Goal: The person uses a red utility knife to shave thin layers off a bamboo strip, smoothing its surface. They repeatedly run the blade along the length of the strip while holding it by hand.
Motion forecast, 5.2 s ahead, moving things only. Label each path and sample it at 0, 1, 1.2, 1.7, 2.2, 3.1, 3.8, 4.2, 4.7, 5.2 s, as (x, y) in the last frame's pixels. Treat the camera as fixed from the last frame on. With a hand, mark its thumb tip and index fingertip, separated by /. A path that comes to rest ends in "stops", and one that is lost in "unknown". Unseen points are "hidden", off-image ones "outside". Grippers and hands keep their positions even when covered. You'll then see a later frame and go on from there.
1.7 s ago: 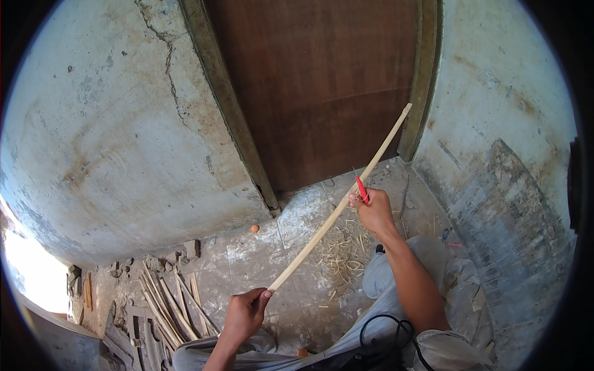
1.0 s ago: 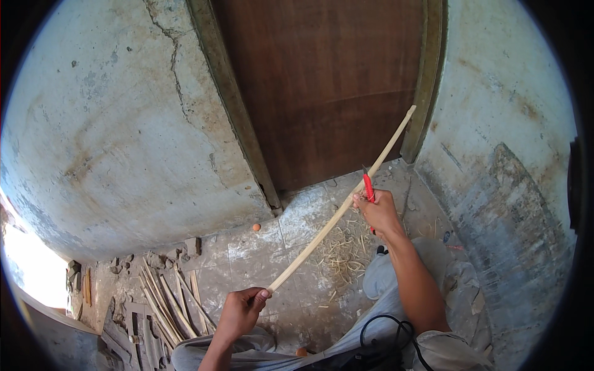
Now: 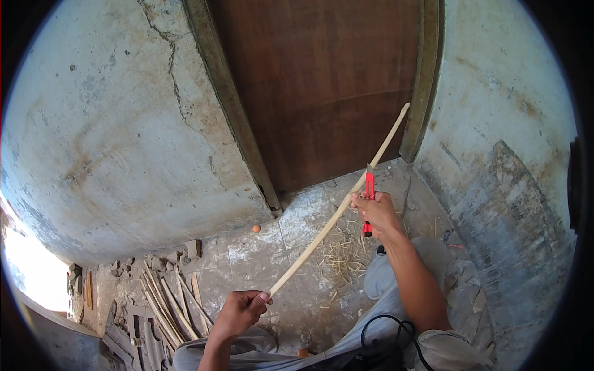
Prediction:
long bamboo strip: (329, 225) (326, 224) (326, 224) (326, 223) (324, 224) (322, 225) (320, 222) (320, 219) (320, 214) (317, 214)
red utility knife: (369, 196) (356, 200) (357, 199) (357, 200) (357, 196) (355, 195) (352, 201) (353, 199) (354, 198) (383, 179)
right hand: (352, 195)/(353, 202) (347, 201)/(351, 194) (345, 202)/(351, 195) (352, 202)/(352, 194) (352, 204)/(352, 198) (347, 197)/(349, 196) (343, 201)/(350, 195) (345, 202)/(351, 188) (346, 200)/(352, 191) (374, 177)/(380, 175)

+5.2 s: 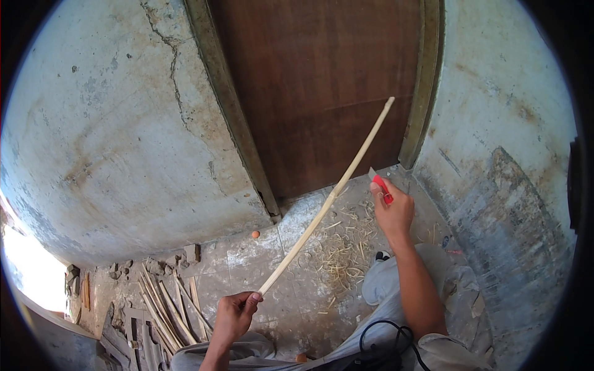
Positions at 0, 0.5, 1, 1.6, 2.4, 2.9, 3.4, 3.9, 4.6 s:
long bamboo strip: (316, 221) (327, 225) (328, 228) (323, 227) (300, 221) (306, 247) (319, 251) (314, 249) (285, 271)
red utility knife: (382, 186) (367, 199) (361, 205) (371, 196) (379, 204) (370, 214) (343, 249) (334, 252) (326, 241)
left hand: (259, 294)/(260, 302) (266, 297)/(268, 304) (269, 297)/(270, 304) (260, 298)/(262, 306) (240, 289)/(234, 288) (209, 330)/(208, 321) (225, 367)/(218, 348) (292, 288)/(296, 290) (276, 285)/(291, 287)
right hand: (374, 184)/(380, 183) (351, 200)/(355, 197) (350, 205)/(355, 202) (356, 195)/(360, 199) (360, 194)/(361, 195) (361, 193)/(357, 199) (321, 237)/(325, 246) (314, 243)/(316, 250) (322, 248)/(325, 235)

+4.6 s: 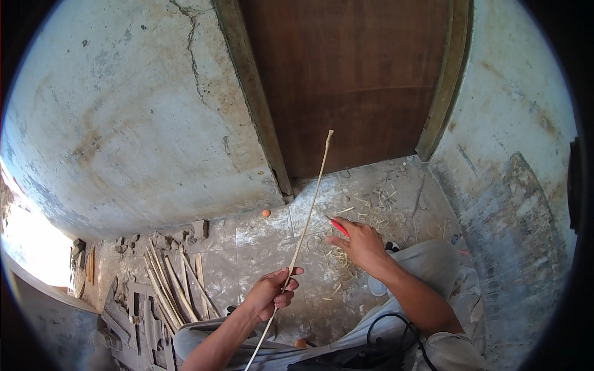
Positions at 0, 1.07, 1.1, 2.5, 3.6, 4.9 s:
long bamboo strip: (296, 255) (308, 259) (307, 259) (301, 258) stops
red utility knife: (340, 227) (355, 225) (355, 224) (317, 263) (313, 267) (310, 274)
left hand: (285, 269)/(300, 272) (295, 278)/(308, 280) stops
right hand: (336, 234)/(339, 221) (345, 224)/(347, 222) (345, 224)/(346, 224) (316, 266)/(314, 255) (310, 273)/(314, 261) (311, 281)/(314, 271)

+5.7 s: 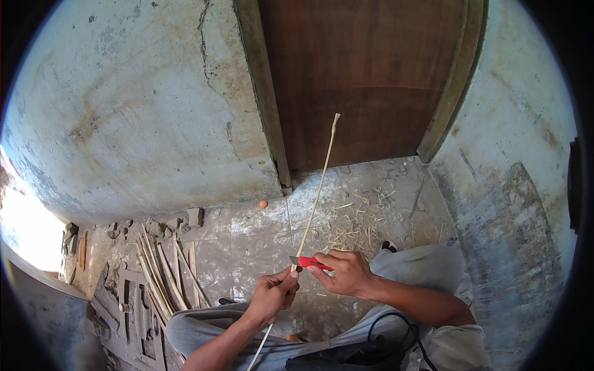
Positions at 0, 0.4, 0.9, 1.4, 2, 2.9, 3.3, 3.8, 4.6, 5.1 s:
red utility knife: (312, 263) (326, 238) (314, 261) (325, 243) (313, 258) (314, 251) (334, 228) (314, 265) (324, 247) (315, 264)
right hand: (312, 270)/(317, 259) (324, 245)/(329, 236) (314, 267)/(319, 256) (323, 248)/(328, 238) (313, 265)/(318, 254) (316, 256)/(322, 244) (331, 235)/(335, 227) (313, 273)/(320, 263) (321, 252)/(328, 245) (312, 272)/(320, 262)

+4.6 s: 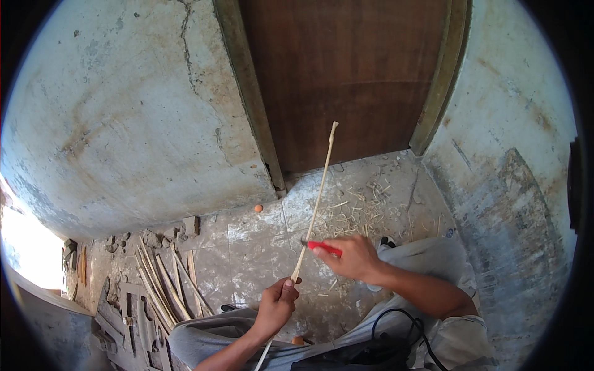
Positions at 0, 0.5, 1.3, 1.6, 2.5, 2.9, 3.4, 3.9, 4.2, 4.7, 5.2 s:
red utility knife: (322, 248) (313, 265) (312, 261) (313, 260) (355, 208) (330, 228) (309, 261) (313, 263) (314, 254) (317, 246) (340, 214)
right hand: (319, 252)/(325, 245) (311, 273)/(319, 263) (311, 269)/(321, 261) (311, 265)/(322, 258) (329, 234)/(345, 205) (330, 233)/(331, 228) (317, 269)/(311, 258) (316, 270)/(318, 263) (317, 261)/(320, 255) (321, 252)/(325, 248) (340, 217)/(346, 216)

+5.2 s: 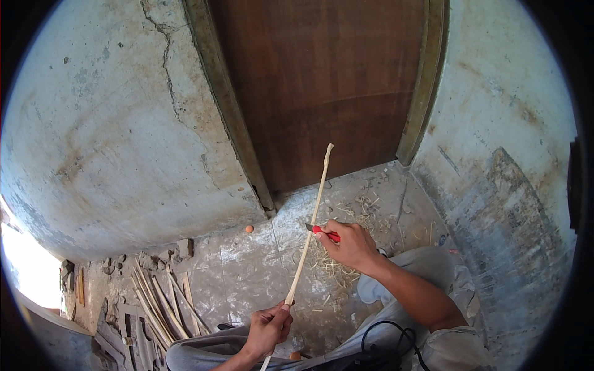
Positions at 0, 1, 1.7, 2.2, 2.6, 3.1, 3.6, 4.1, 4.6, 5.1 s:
long bamboo strip: (300, 266) (300, 264) (300, 261) (307, 260) (308, 259) (311, 263) (319, 266) (324, 270) (331, 269) (311, 264)
red utility knife: (323, 233) (325, 228) (325, 225) (339, 211) (339, 206) (349, 198) (360, 193) (373, 185) (392, 172) (362, 186)
left hand: (285, 306)/(294, 306) (282, 307)/(292, 308) (283, 307)/(292, 308) (284, 310)/(296, 311) (285, 310)/(297, 311) (286, 310)/(296, 311) (291, 312)/(301, 315) (292, 316)/(300, 324) (295, 325)/(297, 328) (291, 313)/(299, 313)
right hand: (322, 236)/(329, 235) (323, 232)/(332, 231) (323, 227)/(332, 227) (337, 212)/(343, 211) (336, 208)/(343, 207) (344, 198)/(351, 198) (355, 193)/(361, 194) (371, 184)/(376, 184) (384, 175)/(389, 175) (361, 188)/(361, 189)

